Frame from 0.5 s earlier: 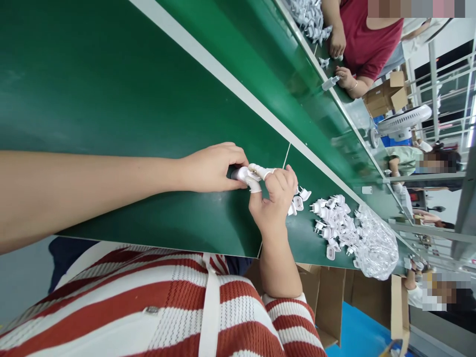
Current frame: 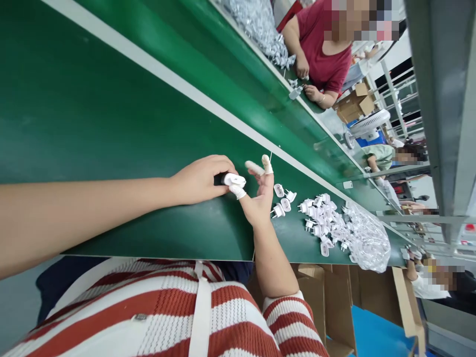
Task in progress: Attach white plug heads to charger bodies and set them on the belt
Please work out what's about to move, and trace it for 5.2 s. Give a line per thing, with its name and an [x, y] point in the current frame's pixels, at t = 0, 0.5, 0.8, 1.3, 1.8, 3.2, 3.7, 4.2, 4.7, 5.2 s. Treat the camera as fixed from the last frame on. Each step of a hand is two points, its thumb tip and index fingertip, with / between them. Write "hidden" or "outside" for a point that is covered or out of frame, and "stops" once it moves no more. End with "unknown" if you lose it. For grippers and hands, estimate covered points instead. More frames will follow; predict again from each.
white two-pin plug head: [234, 179] [244, 189] [248, 191] [259, 177] [262, 170] [311, 125] stops
white charger body: [224, 179] [236, 189] [241, 192] [247, 187] [253, 185] [308, 139] stops
white two-pin plug head: [279, 190] [279, 190] [279, 190] [279, 190] [279, 190] hidden [253, 185] [253, 180] [249, 180] [244, 180]
left hand: [233, 185]/[236, 180] [235, 190]/[245, 181] [236, 195]/[245, 185] [242, 195]/[239, 175] [238, 174]/[232, 182] unknown
right hand: [233, 184]/[255, 159] [235, 195]/[247, 176] [235, 195]/[248, 181] [245, 190]/[249, 182] [253, 176]/[249, 184] [261, 180]/[262, 166] [233, 184]/[241, 165] [239, 182]/[248, 163] [241, 183]/[248, 168] [237, 181]/[244, 165]

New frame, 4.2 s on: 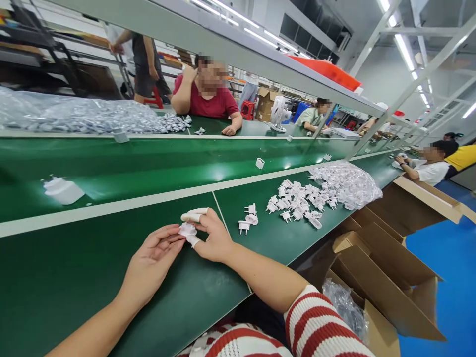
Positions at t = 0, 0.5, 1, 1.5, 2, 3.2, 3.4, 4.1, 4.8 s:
white two-pin plug head: [187, 230] [184, 232] [184, 235] [200, 230] [196, 232] [192, 224] [189, 226] [173, 244] [168, 246]
white charger body: [260, 163] [260, 163] [260, 163] [260, 163] [260, 163] [166, 247] [163, 244] [161, 252] [154, 256]
left hand: [185, 241]/[179, 228] [184, 233]/[179, 226] [185, 234]/[181, 228] [182, 217]/[176, 208] [231, 174]/[221, 166] [186, 254]/[180, 222] [184, 249]/[182, 235] [185, 251]/[186, 242] [182, 249]/[185, 244]
right hand: [186, 238]/[180, 219] [185, 239]/[187, 221] [184, 238]/[184, 221] [205, 232]/[191, 222] [198, 239]/[190, 227] [191, 224]/[190, 217] [188, 226]/[190, 218] [183, 241]/[179, 239] [177, 241]/[172, 237]

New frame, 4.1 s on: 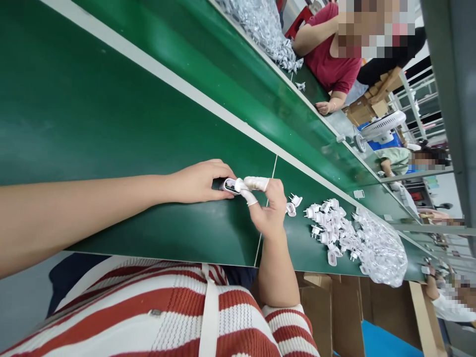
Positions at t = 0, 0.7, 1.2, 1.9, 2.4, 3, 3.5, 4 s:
white two-pin plug head: [238, 185] [225, 181] [221, 180] [239, 197] [230, 184] [231, 172] [240, 185] [253, 205]
white charger body: [228, 185] [212, 182] [208, 179] [250, 214] [240, 201] [251, 198] [267, 185] [266, 199]
left hand: [236, 196]/[236, 187] [235, 193]/[234, 188] [235, 193]/[235, 188] [233, 199]/[231, 191] [226, 191]/[222, 181] [221, 161]/[231, 173] [234, 176]/[242, 176] [227, 196]/[251, 177]
right hand: [245, 189]/[245, 185] [240, 184]/[238, 178] [240, 186]/[238, 181] [235, 198]/[233, 187] [226, 187]/[229, 176] [230, 184]/[235, 171] [247, 184]/[251, 165] [250, 185]/[243, 165]

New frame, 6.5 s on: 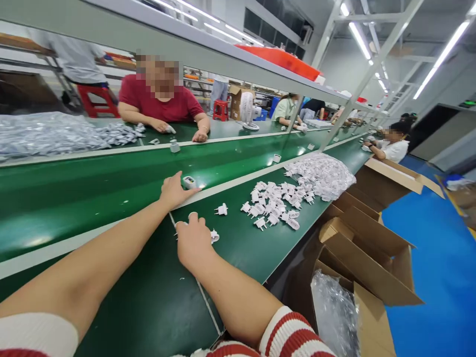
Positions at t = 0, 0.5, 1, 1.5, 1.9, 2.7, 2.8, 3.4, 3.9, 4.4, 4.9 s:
white two-pin plug head: [175, 230] [174, 221] [114, 255] [87, 294] [81, 302] [92, 294] [96, 293] [94, 290] [74, 286] [42, 306] [8, 330]
white charger body: [189, 182] [145, 234] [49, 332] [8, 345] outside outside outside outside outside outside hidden
left hand: [198, 188]/[183, 177] [187, 229]/[181, 206] [137, 283]/[138, 273] [132, 283]/[137, 278] [130, 284]/[136, 278] [127, 285]/[133, 281] [128, 285]/[134, 281] [134, 280]/[136, 273] [113, 279]/[129, 264] [68, 278]/[114, 272] [42, 311]/[86, 281]
right hand: [183, 243]/[179, 230] [179, 223]/[173, 213] [141, 241]/[140, 233] [132, 267]/[116, 270] [129, 268]/[114, 275] [129, 270]/[124, 269] [133, 269]/[126, 268] [130, 270]/[129, 266] [118, 270]/[117, 256] [101, 291]/[105, 274] [87, 300]/[103, 282]

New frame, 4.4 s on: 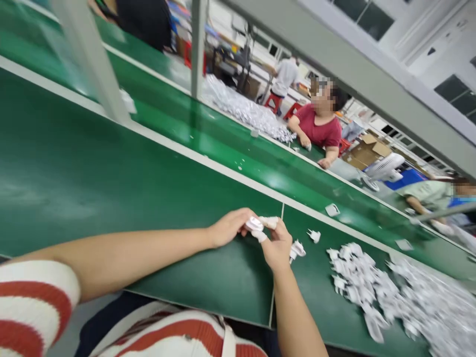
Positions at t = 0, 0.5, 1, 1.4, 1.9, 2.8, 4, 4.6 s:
white two-pin plug head: [255, 223] [251, 225] [250, 228] [254, 229] [251, 228] [254, 236] hidden [216, 146]
white charger body: [251, 226] [247, 227] [247, 229] [251, 231] [248, 230] [255, 233] hidden [216, 153]
white two-pin plug head: [298, 249] [298, 249] [298, 249] [298, 249] [298, 249] [298, 249] hidden [284, 233]
white charger body: [332, 210] [332, 210] [332, 210] [332, 210] [332, 210] [332, 210] [332, 210] [285, 189]
left hand: [256, 214]/[257, 226] [248, 223]/[258, 223] [248, 215]/[257, 224] [252, 223]/[257, 225] [257, 215]/[256, 221] [257, 221]/[259, 230] unknown
right hand: [254, 232]/[258, 224] [254, 233]/[257, 229] [252, 235]/[255, 227] [257, 233]/[255, 227] [253, 231]/[252, 222] [261, 223]/[249, 219] [285, 238]/[288, 228] [279, 226]/[283, 226]

